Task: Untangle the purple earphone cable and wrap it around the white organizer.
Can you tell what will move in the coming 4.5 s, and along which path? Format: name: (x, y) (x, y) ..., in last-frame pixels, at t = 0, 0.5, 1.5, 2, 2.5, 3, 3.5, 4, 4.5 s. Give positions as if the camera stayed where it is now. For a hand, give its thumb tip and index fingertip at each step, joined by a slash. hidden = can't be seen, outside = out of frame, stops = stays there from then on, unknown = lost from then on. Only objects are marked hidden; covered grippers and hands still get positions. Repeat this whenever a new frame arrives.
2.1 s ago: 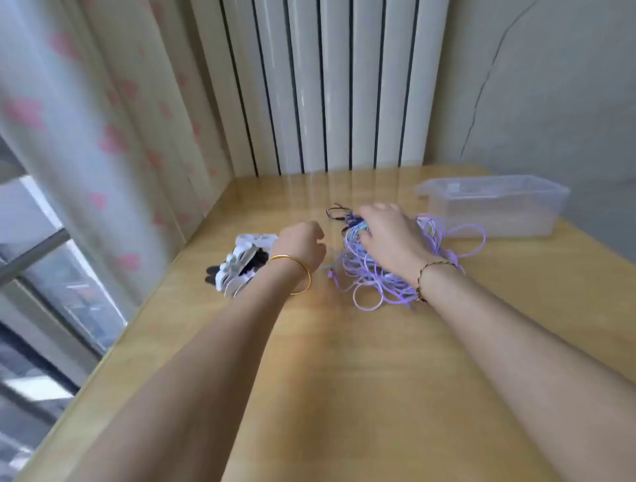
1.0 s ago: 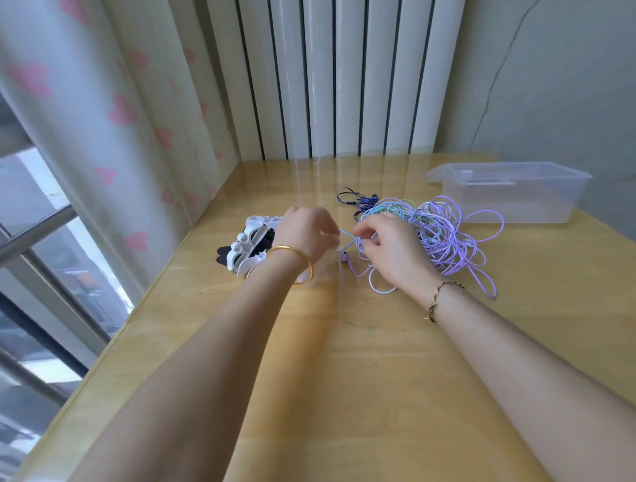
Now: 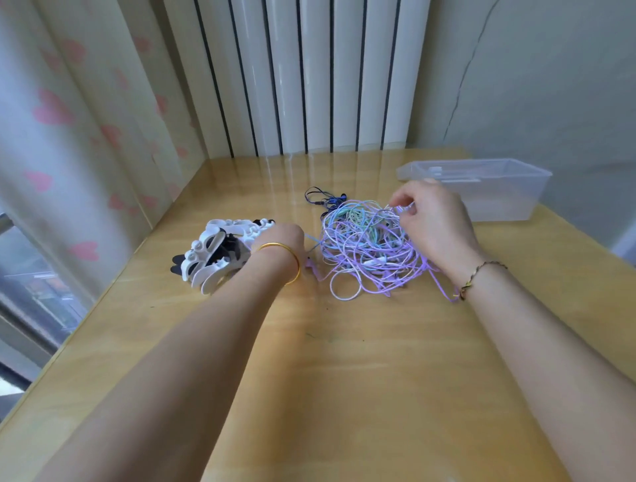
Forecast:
purple earphones: (402, 214) (401, 212) (381, 165) (386, 166) (408, 191) (424, 155) (397, 153) (492, 201) (457, 227)
tangled bunch of earphone cables: (370, 244) (391, 250) (378, 243) (378, 243) (378, 243) (378, 243) (378, 243) (377, 249) (391, 243)
left hand: (305, 258)/(291, 248) (370, 235)/(353, 235) (363, 138)/(361, 144) (367, 153)/(364, 173) (341, 175)/(340, 188) (341, 190)/(337, 196) (371, 167)/(380, 174) (438, 241)/(429, 225) (399, 187)/(396, 188)
right hand: (413, 210)/(391, 201) (417, 210)/(399, 207) (407, 170)/(402, 138) (390, 149)/(405, 167) (447, 161)/(465, 157) (488, 105)/(493, 129) (400, 161)/(404, 189) (503, 130)/(538, 149) (477, 258)/(503, 271)

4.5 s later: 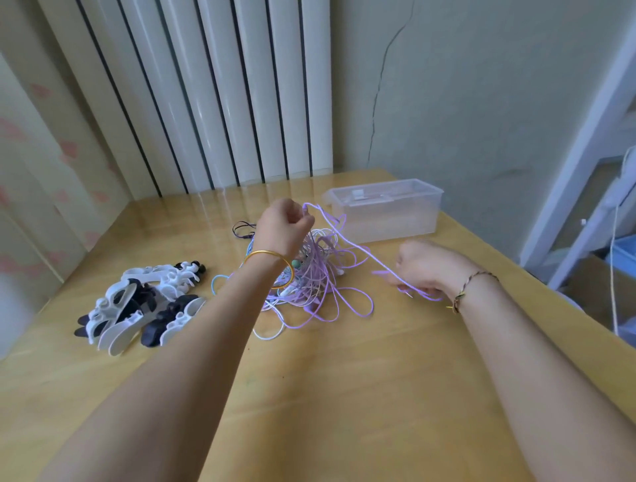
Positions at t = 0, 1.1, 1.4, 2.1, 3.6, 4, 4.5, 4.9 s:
purple earphones: (363, 250) (395, 286) (333, 198) (384, 287) (301, 256) (320, 249) (289, 221) (287, 206)
tangled bunch of earphone cables: (306, 273) (305, 274) (304, 280) (305, 278) (289, 271) (299, 272) stops
left hand: (309, 218)/(304, 221) (333, 221)/(328, 220) (331, 248)/(327, 244) (291, 245)/(303, 241) (239, 228)/(257, 221) (254, 247)/(273, 247) (291, 245)/(289, 240) (273, 236)/(288, 236)
right hand: (385, 277)/(405, 287) (331, 210)/(343, 217) (339, 172)/(335, 184) (335, 254)/(344, 252) (295, 255)/(304, 259) (325, 250)/(328, 248) (292, 202)/(286, 206) (292, 194)/(287, 195)

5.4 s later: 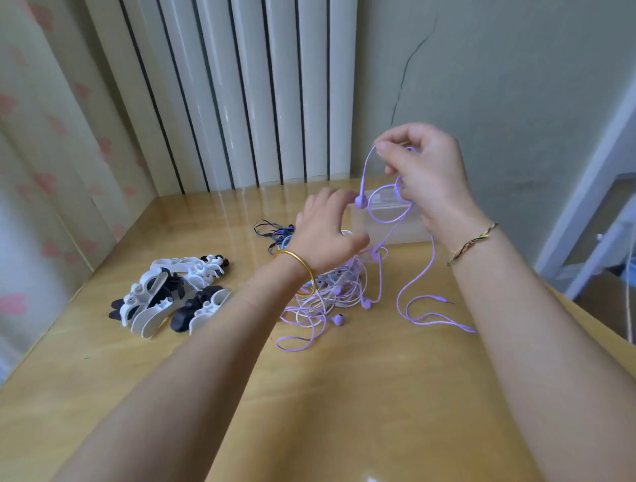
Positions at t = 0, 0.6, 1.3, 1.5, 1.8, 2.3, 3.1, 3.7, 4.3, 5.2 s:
purple earphones: (396, 209) (428, 220) (485, 306) (493, 313) (485, 312) (463, 300) (354, 298) (353, 318) (342, 271) (317, 273)
left hand: (374, 232)/(361, 200) (413, 281)/(409, 268) (471, 299)/(468, 315) (432, 294)/(448, 297) (439, 306)/(448, 307) (423, 278)/(433, 286) (327, 271)/(336, 274) (307, 257)/(313, 248) (327, 275)/(344, 276) (308, 267)/(316, 251)
right hand: (382, 145)/(379, 143) (428, 150)/(430, 151) (472, 233)/(482, 239) (485, 245)/(486, 254) (481, 250)/(480, 255) (450, 251)/(453, 257) (334, 262)/(338, 270) (328, 283)/(325, 294) (351, 259)/(347, 268) (325, 281)/(329, 302)

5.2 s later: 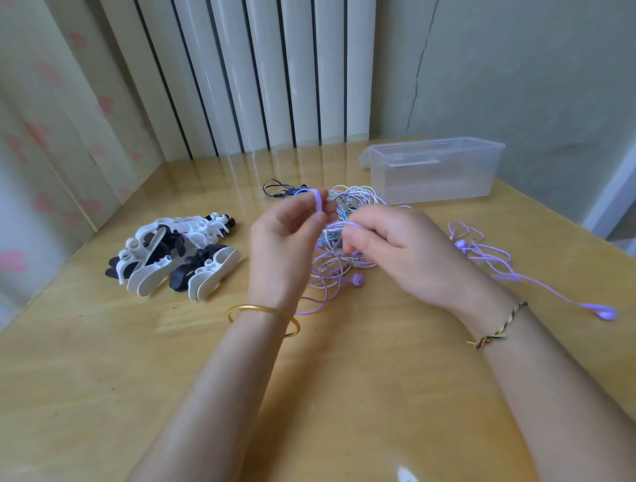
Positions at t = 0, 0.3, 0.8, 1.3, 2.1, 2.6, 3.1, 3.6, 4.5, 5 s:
purple earphones: (333, 219) (370, 212) (349, 214) (355, 216) (332, 205) (372, 216) (336, 219) (375, 216) (363, 222) (330, 191)
left hand: (321, 214)/(332, 193) (353, 219)/(378, 223) (351, 204)/(373, 190) (347, 221)/(363, 209) (334, 203)/(346, 189) (352, 221)/(370, 235) (329, 200)/(342, 191) (352, 218)/(369, 245) (352, 217)/(342, 235) (276, 190)/(287, 210)
right hand: (343, 227)/(347, 252) (379, 192)/(376, 203) (359, 203)/(361, 232) (363, 223)/(365, 243) (351, 251)/(358, 267) (388, 194)/(380, 202) (353, 251)/(376, 278) (380, 204)/(379, 212) (378, 211)/(377, 218) (425, 209)/(434, 248)

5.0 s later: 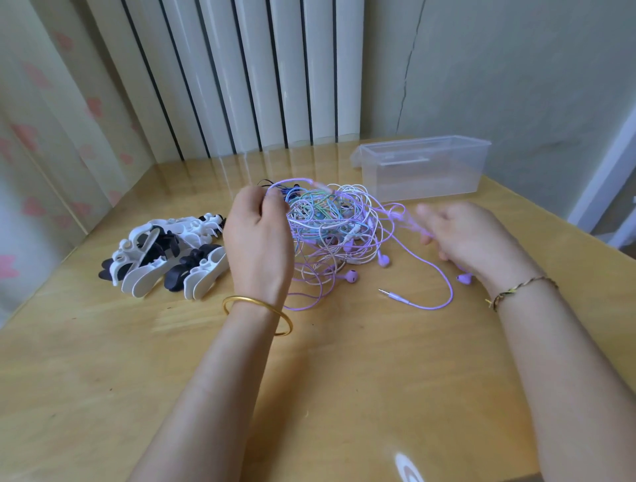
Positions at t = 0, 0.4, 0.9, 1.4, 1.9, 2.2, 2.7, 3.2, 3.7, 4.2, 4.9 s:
purple earphones: (323, 189) (300, 204) (307, 187) (288, 188) (258, 198) (340, 211) (328, 223) (318, 192) (341, 208) (296, 195) (357, 223)
left hand: (270, 188)/(281, 208) (247, 193)/(260, 204) (272, 195)/(284, 206) (260, 202)/(272, 208) (225, 206)/(232, 206) (311, 214)/(316, 223) (324, 197)/(343, 198) (318, 194)/(327, 183) (333, 193)/(354, 212) (294, 183)/(303, 174) (331, 208)/(321, 229)
right hand: (415, 205)/(425, 242) (468, 249)/(450, 245) (410, 220)/(410, 233) (349, 262)/(343, 262) (399, 224)/(386, 223) (406, 200)/(383, 187) (355, 220)/(337, 226) (345, 257)/(343, 278) (378, 203)/(372, 210) (345, 259)/(351, 274) (388, 213)/(382, 213)

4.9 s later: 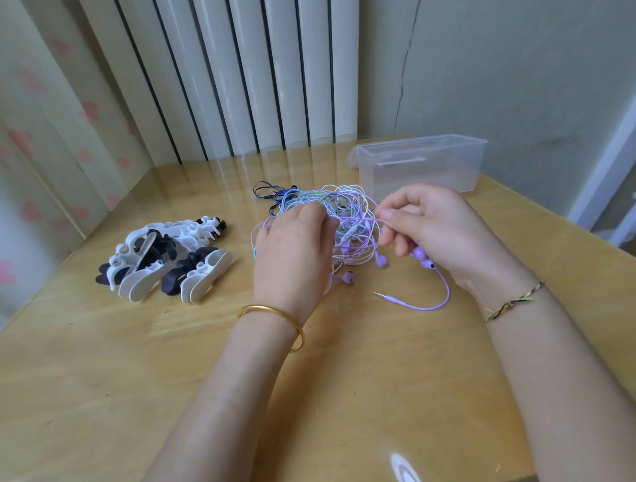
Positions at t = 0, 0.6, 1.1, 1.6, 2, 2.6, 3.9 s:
purple earphones: (353, 224) (349, 235) (356, 228) (321, 219) (348, 229) (303, 240) (239, 253)
left hand: (327, 209)/(317, 230) (317, 205)/(308, 234) (339, 208)/(349, 235) (315, 203)/(331, 197) (328, 217)/(334, 239) (303, 216)/(320, 235) (215, 242)/(227, 244)
right hand: (384, 214)/(378, 214) (397, 245)/(366, 235) (359, 212)/(352, 214) (332, 249)/(332, 266) (337, 234)/(334, 226) (300, 218)/(306, 219) (235, 234)/(238, 240)

